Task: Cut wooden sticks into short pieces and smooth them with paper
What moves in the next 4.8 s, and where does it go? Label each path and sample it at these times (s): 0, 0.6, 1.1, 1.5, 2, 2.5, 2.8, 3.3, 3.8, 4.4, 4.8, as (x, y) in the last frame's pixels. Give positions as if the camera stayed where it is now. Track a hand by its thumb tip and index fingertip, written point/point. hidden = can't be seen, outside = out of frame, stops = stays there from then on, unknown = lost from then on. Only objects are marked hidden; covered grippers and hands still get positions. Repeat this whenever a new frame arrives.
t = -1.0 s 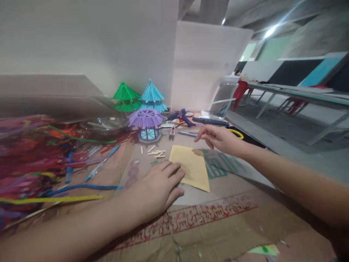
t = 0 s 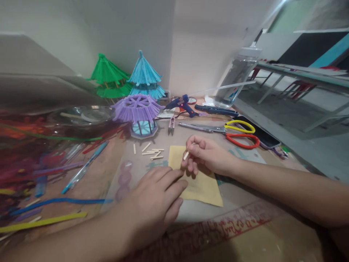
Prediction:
short wooden stick: (186, 155) (184, 157) hidden hidden hidden (182, 170) (179, 176) (179, 176) (179, 173) (184, 167) (178, 171)
left hand: (180, 196)/(188, 188) (181, 201)/(185, 191) (181, 200)/(184, 192) (182, 200)/(184, 193) (182, 200)/(185, 192) (177, 175)/(176, 178) (177, 176)/(175, 179) (175, 175)/(175, 177) (174, 172)/(175, 175) (167, 166)/(167, 180) (174, 171)/(174, 168)
right hand: (186, 146)/(188, 150) (181, 161)/(180, 162) (185, 160)/(187, 163) (186, 164)/(187, 166) (188, 155)/(188, 159) (185, 171)/(184, 167) (179, 181)/(179, 178) (178, 182)/(180, 181) (179, 179)/(179, 178) (180, 165)/(182, 165) (177, 177)/(177, 174)

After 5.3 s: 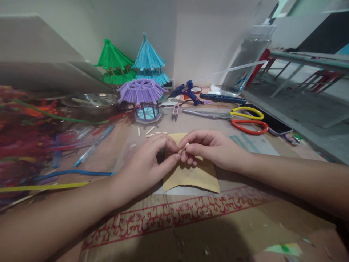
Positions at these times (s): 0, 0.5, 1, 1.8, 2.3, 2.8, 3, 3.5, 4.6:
short wooden stick: (185, 147) (189, 136) hidden hidden hidden (181, 149) (181, 149) (181, 151) (184, 150)
left hand: (178, 154)/(177, 156) (181, 166)/(181, 157) (181, 167)/(179, 159) (179, 167)/(178, 159) (180, 167)/(179, 157) (177, 152)/(176, 157) stops
right hand: (182, 145)/(181, 147) (188, 137)/(188, 141) (185, 145)/(183, 149) (184, 148)/(183, 153) (186, 138)/(186, 142) (180, 148)/(183, 147) (179, 149)/(182, 150) (177, 151)/(181, 155) (180, 152)/(177, 154)

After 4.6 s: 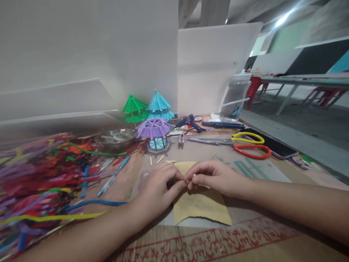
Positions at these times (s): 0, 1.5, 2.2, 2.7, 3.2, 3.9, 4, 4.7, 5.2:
short wooden stick: (191, 178) (192, 177) (192, 177) (191, 177) (193, 179) (194, 167) (194, 166) (198, 161) (188, 179)
left hand: (187, 180)/(183, 187) (186, 182)/(185, 187) (185, 181)/(183, 186) (185, 182)/(185, 186) (187, 196)/(186, 179) (188, 196)/(186, 176) (188, 196)/(186, 176) (187, 194)/(185, 176) (187, 181)/(186, 185)
right hand: (187, 181)/(185, 182) (189, 179)/(184, 183) (188, 179)/(182, 181) (188, 178)/(188, 181) (191, 176)/(191, 181) (192, 173)/(194, 179) (192, 172)/(194, 178) (194, 164)/(196, 164) (189, 176)/(191, 177)

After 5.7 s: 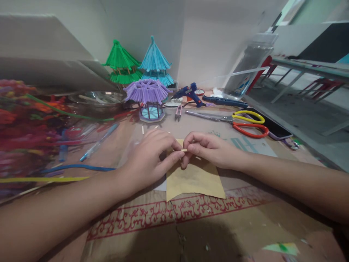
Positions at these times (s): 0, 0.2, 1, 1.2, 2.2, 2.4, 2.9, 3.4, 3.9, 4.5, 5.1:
short wooden stick: (184, 151) (183, 152) hidden hidden (193, 123) stops
short wooden stick: hidden hidden (164, 139) (164, 139) (188, 143) (186, 144) (186, 144) hidden hidden (187, 147) hidden
left hand: (184, 154)/(179, 156) (180, 149)/(176, 156) (186, 171)/(186, 166) (187, 171)/(186, 167) (181, 152)/(181, 155) (181, 152)/(181, 155) (183, 166)/(182, 153) (182, 168)/(178, 154) (184, 166)/(180, 153) (184, 155)/(177, 159) (183, 170)/(179, 149)
right hand: (185, 147)/(186, 152) (181, 157)/(183, 156) (190, 123)/(187, 124) (173, 130)/(171, 132) (185, 143)/(185, 144) (182, 147)/(183, 146) (188, 141)/(189, 144) (186, 147)/(186, 151) (187, 148)/(183, 153) (180, 152)/(184, 158) (179, 159)/(182, 164)

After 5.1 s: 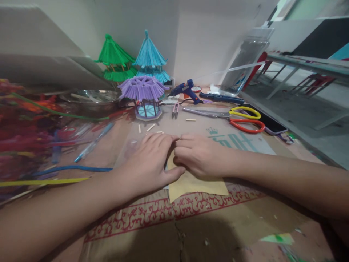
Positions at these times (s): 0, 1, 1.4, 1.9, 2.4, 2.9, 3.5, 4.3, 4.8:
short wooden stick: hidden hidden hidden (184, 141) (181, 146) (179, 146) (180, 148) (179, 151) (178, 156)
left hand: (181, 167)/(177, 147) (181, 167)/(178, 142) (181, 167)/(179, 141) (181, 166)/(178, 143) (178, 147)/(175, 150) (179, 149)/(176, 155) (178, 149)/(178, 156) (175, 149)/(173, 153) (170, 149)/(171, 154)
right hand: (177, 157)/(180, 161) (180, 154)/(182, 158) (182, 153)/(184, 157) (182, 143)/(186, 148) (179, 140)/(183, 149) (177, 142)/(182, 154) (176, 145)/(184, 152) (174, 145)/(184, 154) (174, 155)/(187, 160)

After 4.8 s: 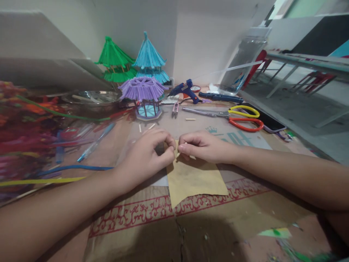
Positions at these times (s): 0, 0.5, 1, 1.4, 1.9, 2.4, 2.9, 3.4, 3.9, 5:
short wooden stick: (178, 154) (180, 145) (178, 146) (179, 148) (179, 152) (181, 145) hidden hidden hidden (182, 143)
left hand: (171, 148)/(171, 153) (179, 158)/(174, 166) (179, 149)/(175, 152) (181, 151)/(175, 154) (177, 149)/(177, 156) (179, 149)/(177, 150) (177, 159)/(177, 141) (177, 159)/(177, 142) (177, 159)/(177, 140) (179, 147)/(177, 151)
right hand: (174, 153)/(187, 158) (178, 141)/(186, 152) (177, 142)/(185, 152) (177, 141)/(182, 148) (178, 143)/(183, 149) (179, 139)/(183, 147) (178, 152)/(184, 157) (178, 150)/(182, 154) (179, 150)/(182, 152) (180, 135)/(182, 147)

